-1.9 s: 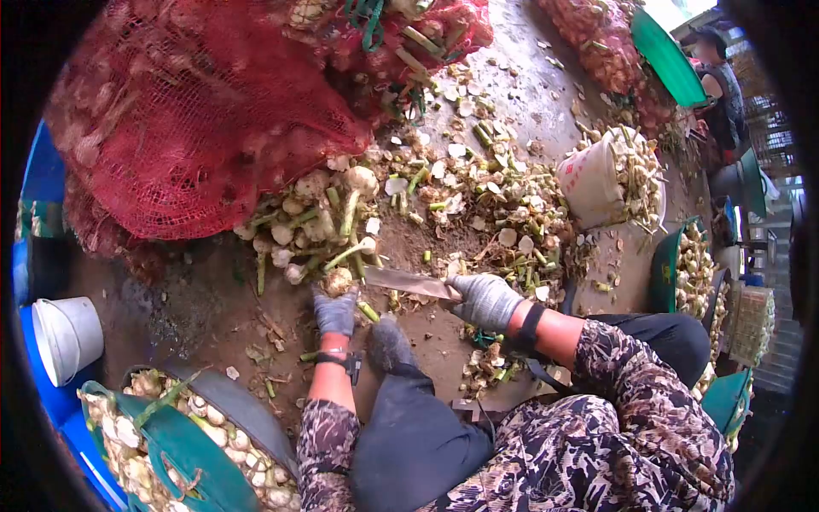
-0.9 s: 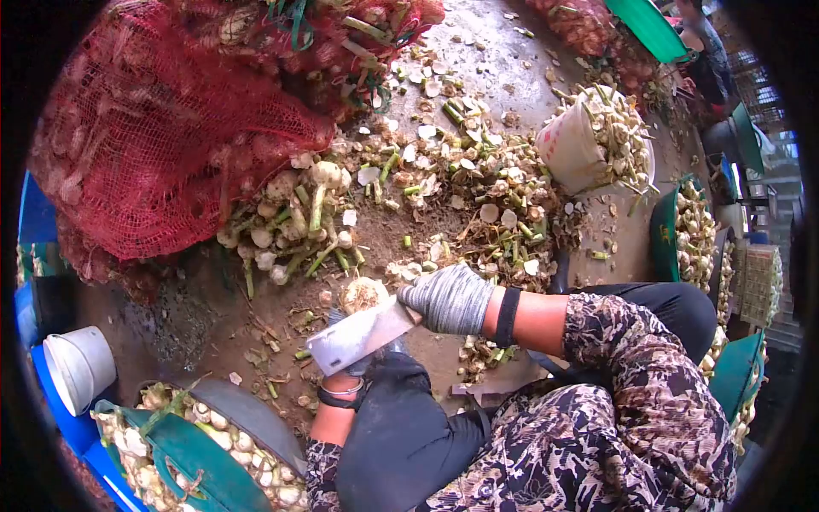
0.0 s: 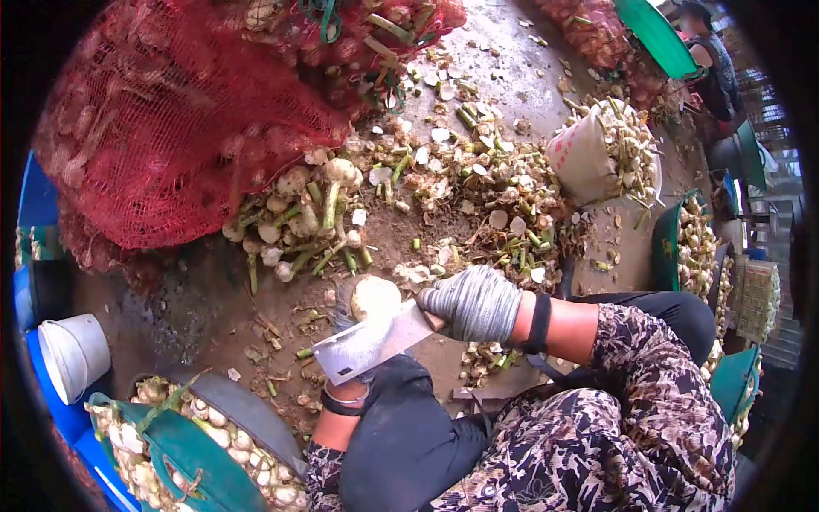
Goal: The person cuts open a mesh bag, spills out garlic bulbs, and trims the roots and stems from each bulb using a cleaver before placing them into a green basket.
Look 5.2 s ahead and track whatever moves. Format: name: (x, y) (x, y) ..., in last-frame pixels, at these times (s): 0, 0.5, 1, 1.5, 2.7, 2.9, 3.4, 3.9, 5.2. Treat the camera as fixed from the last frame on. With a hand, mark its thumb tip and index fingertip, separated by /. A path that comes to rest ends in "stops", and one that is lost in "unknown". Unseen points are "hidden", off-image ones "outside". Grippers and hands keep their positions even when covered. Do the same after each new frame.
steel cleaver: (375, 342) (430, 221) (356, 284) (440, 249) (504, 142) (667, 89) (593, 137) (374, 297) (363, 257)
garlic bulb with stem: (375, 300) (365, 304) (394, 314) (285, 403) hidden hidden hidden hidden hidden
garlic bulb with long stem: (339, 172) (339, 172) (339, 172) (339, 172) (339, 172) (339, 172) (342, 172) (362, 265) (384, 300)
left hand: (382, 320)/(373, 291) (406, 319)/(365, 280) (368, 286)/(380, 275) (246, 401)/(247, 368) (442, 255)/(429, 211) (381, 238)/(361, 201) (357, 186)/(326, 163) (377, 289)/(366, 261) (347, 284)/(363, 267)
right hand: (439, 317)/(438, 303) (450, 257)/(453, 254) (401, 329)/(389, 279) (475, 276)/(479, 263) (533, 210)/(540, 188) (655, 141)/(666, 136) (586, 157)/(592, 136) (450, 282)/(442, 271) (393, 318)/(393, 271)

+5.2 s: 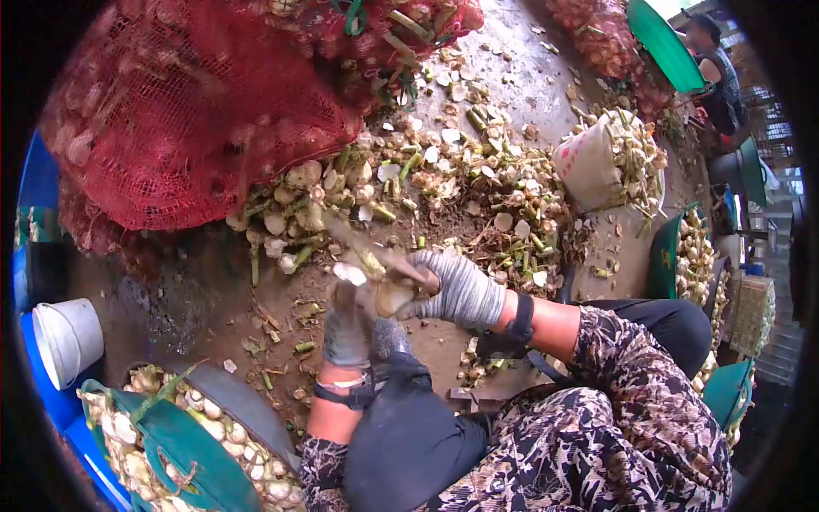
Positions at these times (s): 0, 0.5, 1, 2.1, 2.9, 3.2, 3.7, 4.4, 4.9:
steel cleaver: (374, 252) (417, 259) (429, 235) (392, 324) (396, 334) (402, 331) (458, 204) (369, 298) (392, 306)
large garlic bulb: (303, 175) (303, 175) (303, 175) (402, 284) (397, 297) (396, 298) (382, 331) (399, 315) (387, 313)
left hand: (356, 278)/(371, 262) (374, 310)/(367, 292) (268, 230)/(259, 216) (412, 314)/(399, 277) (406, 309)/(397, 278) (405, 305)/(395, 278) (403, 329)/(373, 282) (376, 294)/(394, 275) (398, 316)/(392, 294)
right hand: (401, 314)/(402, 267) (469, 278)/(468, 267) (473, 266)/(471, 257) (465, 315)/(460, 297) (458, 311)/(450, 297) (449, 300)/(446, 288) (475, 242)/(471, 235) (421, 328)/(408, 273) (462, 289)/(456, 278)

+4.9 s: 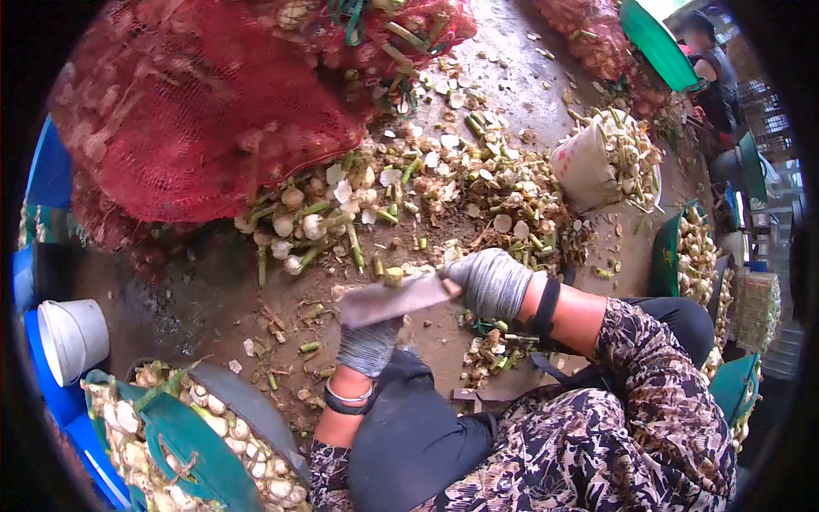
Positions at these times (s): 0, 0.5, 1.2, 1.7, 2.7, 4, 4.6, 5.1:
steel cleaver: (393, 301) (425, 240) (395, 274) (414, 257) (379, 305) (436, 233) (372, 278) (375, 315)
small white garlic bulb: (293, 265) (293, 265) (334, 298) (372, 313) (375, 278) hidden hidden hidden
white garlic bulb: (314, 227) (314, 227) (314, 227) (314, 227) (314, 227) (314, 227) (352, 250) (386, 272)
left hand: (399, 311)/(393, 291) (192, 320)/(182, 287) (323, 288)/(316, 276) (385, 301)/(382, 287) (398, 308)/(386, 276) (227, 291)/(223, 274) (356, 270)/(350, 250) (391, 305)/(386, 282)
right hand: (460, 284)/(455, 274) (459, 264)/(467, 259) (442, 289)/(441, 275) (444, 282)/(445, 267) (451, 292)/(444, 280) (463, 260)/(469, 251) (433, 280)/(427, 268) (443, 304)/(439, 293)

